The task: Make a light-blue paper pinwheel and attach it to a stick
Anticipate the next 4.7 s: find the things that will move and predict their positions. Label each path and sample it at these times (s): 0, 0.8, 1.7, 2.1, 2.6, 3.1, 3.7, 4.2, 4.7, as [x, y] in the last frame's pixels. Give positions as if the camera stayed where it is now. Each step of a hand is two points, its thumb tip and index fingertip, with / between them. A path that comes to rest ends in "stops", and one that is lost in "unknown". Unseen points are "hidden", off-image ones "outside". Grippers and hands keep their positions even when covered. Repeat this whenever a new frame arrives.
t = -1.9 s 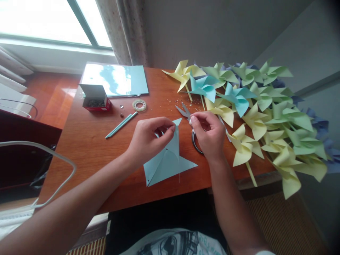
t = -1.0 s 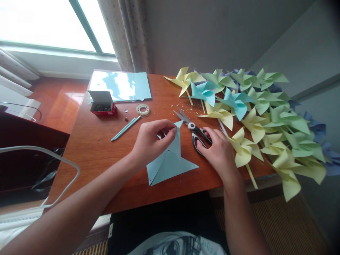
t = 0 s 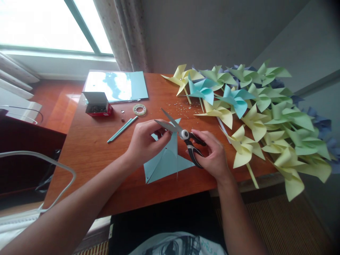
scissors with black-and-white handles: [188, 137] [188, 137] [188, 137] [198, 119] [197, 116] [198, 118] [193, 126] [186, 121] [186, 121]
left hand: [168, 133]/[173, 135] [168, 133]/[173, 135] [169, 132]/[173, 135] [171, 131]/[173, 134] [173, 131]/[174, 133] [172, 130]/[172, 133] [172, 129]/[172, 131] [174, 128]/[170, 127] [178, 131]/[171, 130]
right hand: [190, 148]/[191, 131] [191, 148]/[191, 131] [191, 147]/[192, 131] [196, 133]/[196, 123] [206, 120]/[194, 123] [195, 133]/[199, 121] [198, 136]/[197, 126] [175, 132]/[173, 127] [175, 130]/[176, 131]

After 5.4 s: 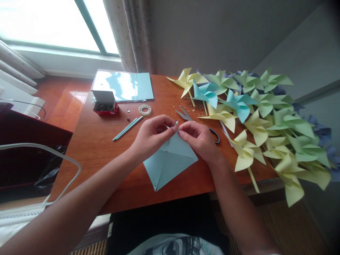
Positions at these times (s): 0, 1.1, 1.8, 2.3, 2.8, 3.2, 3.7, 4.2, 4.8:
light-blue pinwheel paper with diagonal cuts: [167, 151] [180, 130] [187, 125] [179, 118] [179, 120] [179, 121] stops
small silver pin: [129, 110] [129, 110] [129, 110] [129, 110] [129, 110] [129, 110] hidden hidden [147, 104]
left hand: [182, 130]/[177, 131] [160, 114]/[158, 113] [176, 123]/[177, 120] [169, 116]/[169, 115] [166, 115]/[165, 115] [163, 115]/[163, 115] [132, 107]/[131, 107] [132, 110]/[129, 117] [149, 107]/[149, 108]
right hand: [178, 132]/[179, 134] [206, 120]/[207, 117] [215, 111]/[208, 110] [198, 115]/[195, 117] [197, 116]/[195, 122] [196, 116]/[195, 123] [196, 116]/[195, 123] [195, 117]/[193, 122] [194, 117]/[192, 122]

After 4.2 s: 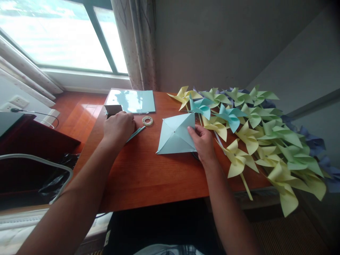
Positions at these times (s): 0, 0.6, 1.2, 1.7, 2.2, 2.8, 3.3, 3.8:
left hand: [137, 121]/[134, 127] [151, 118]/[151, 119] [163, 127]/[164, 126] [175, 141]/[170, 140] unknown

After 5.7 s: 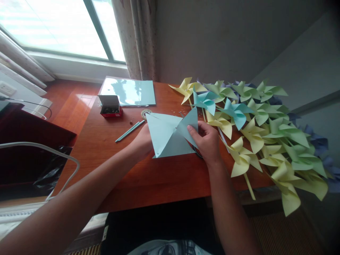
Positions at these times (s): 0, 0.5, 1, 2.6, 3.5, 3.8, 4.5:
left hand: [176, 133]/[173, 130] [175, 129]/[173, 131] [174, 128]/[171, 128] [170, 131]/[164, 133] [171, 130]/[167, 129] unknown

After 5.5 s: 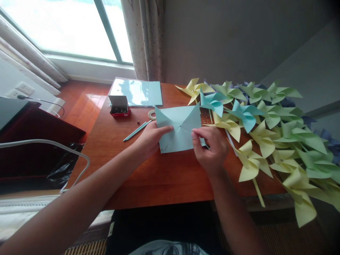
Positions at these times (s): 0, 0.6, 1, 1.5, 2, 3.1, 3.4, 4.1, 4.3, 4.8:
light-blue pinwheel paper with diagonal cuts: [180, 127] [178, 125] [179, 125] [180, 125] [181, 126] [182, 127] [180, 126] [173, 123] [173, 123] [177, 125]
left hand: [177, 128]/[175, 125] [176, 128]/[173, 125] [175, 127]/[174, 126] [175, 123]/[175, 125] [176, 123]/[177, 126] [184, 134]/[179, 130] [182, 130]/[177, 126] [175, 123]/[169, 117] [174, 123]/[169, 117] [178, 129]/[173, 126]
right hand: [193, 136]/[189, 133] [166, 150]/[164, 152] [181, 136]/[177, 139] [188, 131]/[185, 133] [188, 130]/[186, 133] [186, 132]/[185, 136] [188, 131]/[186, 134] [187, 138]/[181, 136] [181, 145]/[178, 140] [184, 137]/[186, 139]

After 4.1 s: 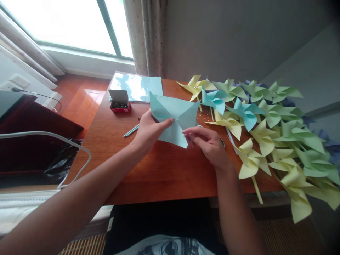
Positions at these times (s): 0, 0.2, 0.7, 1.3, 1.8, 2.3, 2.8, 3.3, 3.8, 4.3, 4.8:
light-blue pinwheel paper with diagonal cuts: [175, 120] [175, 120] [179, 121] [180, 124] [181, 125] [181, 126] [176, 120] [175, 120] [181, 125] stops
left hand: [177, 120]/[171, 113] [176, 119]/[171, 114] [181, 126]/[175, 122] [182, 129]/[177, 126] [183, 129]/[178, 126] [185, 131]/[179, 127] [179, 121]/[173, 117] [178, 121]/[172, 117] [183, 130]/[179, 127] stops
right hand: [189, 135]/[183, 133] [183, 141]/[180, 137] [186, 133]/[188, 136] [185, 132]/[188, 138] [187, 132]/[190, 138] [185, 132]/[186, 135] [192, 135]/[185, 133] [185, 138]/[184, 140] [185, 133]/[184, 133] stops

